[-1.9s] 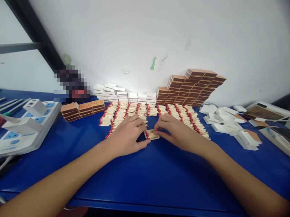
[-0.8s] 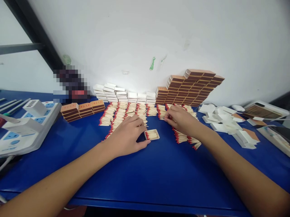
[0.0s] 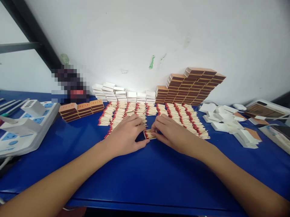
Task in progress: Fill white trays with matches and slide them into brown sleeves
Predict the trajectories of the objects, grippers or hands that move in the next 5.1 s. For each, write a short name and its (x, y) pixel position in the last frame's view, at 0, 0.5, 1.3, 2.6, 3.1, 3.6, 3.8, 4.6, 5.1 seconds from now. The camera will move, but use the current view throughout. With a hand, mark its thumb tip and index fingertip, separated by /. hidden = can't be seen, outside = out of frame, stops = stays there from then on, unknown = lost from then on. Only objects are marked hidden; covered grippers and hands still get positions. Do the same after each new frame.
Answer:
right hand: (152, 132)/(155, 136) (155, 134)/(156, 137) (166, 118)/(165, 119) (164, 119)/(165, 122) (164, 118)/(165, 121) (162, 118)/(164, 122) (160, 119)/(162, 123) (166, 117)/(164, 120) (163, 118)/(164, 121)

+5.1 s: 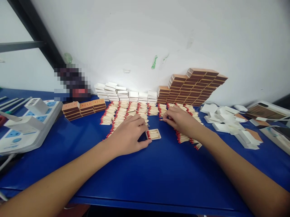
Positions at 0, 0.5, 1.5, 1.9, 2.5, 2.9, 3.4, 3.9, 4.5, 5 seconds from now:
red-tipped match: hidden hidden hidden hidden hidden hidden (163, 117) (159, 124) hidden hidden
right hand: (164, 118)/(166, 121) (155, 132)/(156, 137) (165, 118)/(168, 121) (164, 116)/(165, 120) (155, 132)/(157, 137) (165, 118)/(166, 120) (164, 116)/(164, 119) (160, 123)/(162, 127) (154, 128)/(155, 134) (158, 129)/(159, 132)

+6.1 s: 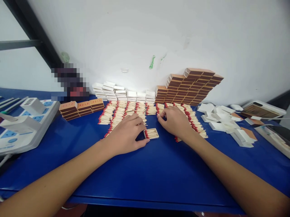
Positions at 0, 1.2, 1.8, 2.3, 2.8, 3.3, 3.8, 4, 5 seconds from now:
red-tipped match: (159, 117) (157, 119) (151, 129) (151, 129) (151, 129) hidden hidden hidden hidden
red-tipped match: hidden hidden hidden hidden hidden (159, 119) (159, 119) (158, 119) (150, 130)
right hand: (158, 116)/(162, 120) (159, 119)/(161, 122) (152, 130)/(155, 132) (153, 130)/(154, 132) (153, 129)/(156, 132) (164, 116)/(164, 119) (162, 118)/(158, 121) (159, 118)/(159, 118) (155, 130)/(156, 132)

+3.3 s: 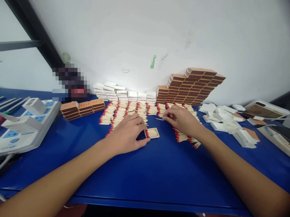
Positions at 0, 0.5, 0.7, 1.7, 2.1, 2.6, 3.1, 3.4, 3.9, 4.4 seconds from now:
red-tipped match: (159, 119) (159, 119) (159, 119) (151, 130) hidden hidden hidden hidden hidden hidden
red-tipped match: hidden hidden hidden hidden hidden (161, 116) (161, 117) (156, 124) (159, 121) (160, 120)
right hand: (164, 117)/(165, 119) (163, 118)/(159, 121) (160, 118)/(160, 119) (156, 130)/(157, 133) (166, 116)/(166, 118) (164, 115)/(166, 119) (164, 116)/(165, 119) (160, 123)/(162, 127) (162, 120)/(164, 123) (163, 105)/(164, 109)

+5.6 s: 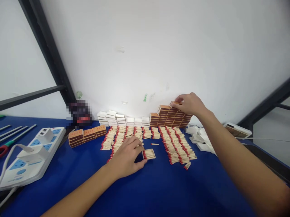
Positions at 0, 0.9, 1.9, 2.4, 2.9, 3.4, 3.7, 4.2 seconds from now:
white matchbox tray: (149, 154) (147, 151) (148, 147) (148, 146) (148, 146) (147, 143) hidden hidden
brown matchbox sleeve: (175, 104) (177, 99) (159, 146) (159, 146) (160, 147) (157, 142) (151, 152) (139, 141)
left hand: (146, 160)/(145, 153) (144, 156)/(143, 150) (143, 152)/(144, 144) (144, 150)/(144, 142) (145, 151)/(146, 143) (149, 149)/(146, 141) (155, 163)/(152, 146) (134, 145)/(133, 137)
right hand: (171, 104)/(176, 105) (169, 104)/(175, 98) (157, 151)/(154, 143) (157, 152)/(155, 143) (157, 153)/(155, 143) (164, 139)/(160, 125) (159, 149)/(147, 135) (158, 147)/(154, 129)

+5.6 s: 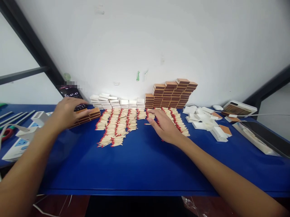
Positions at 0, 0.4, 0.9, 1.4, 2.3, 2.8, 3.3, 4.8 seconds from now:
white matchbox tray: (132, 102) (132, 102) (133, 100) (144, 126) (142, 134) (141, 133) stops
left hand: (89, 110)/(85, 105) (126, 105)/(126, 104) (137, 100)/(136, 102) (141, 129)/(140, 127) (138, 138)/(142, 129) (138, 137)/(141, 127) (138, 136)/(141, 126) (137, 136)/(140, 125)
right hand: (148, 118)/(146, 113) (152, 118)/(152, 121) (152, 118)/(153, 121) (149, 123)/(151, 125) (147, 128)/(147, 130) (152, 119)/(150, 120) (151, 119)/(153, 122) (143, 120)/(143, 122)

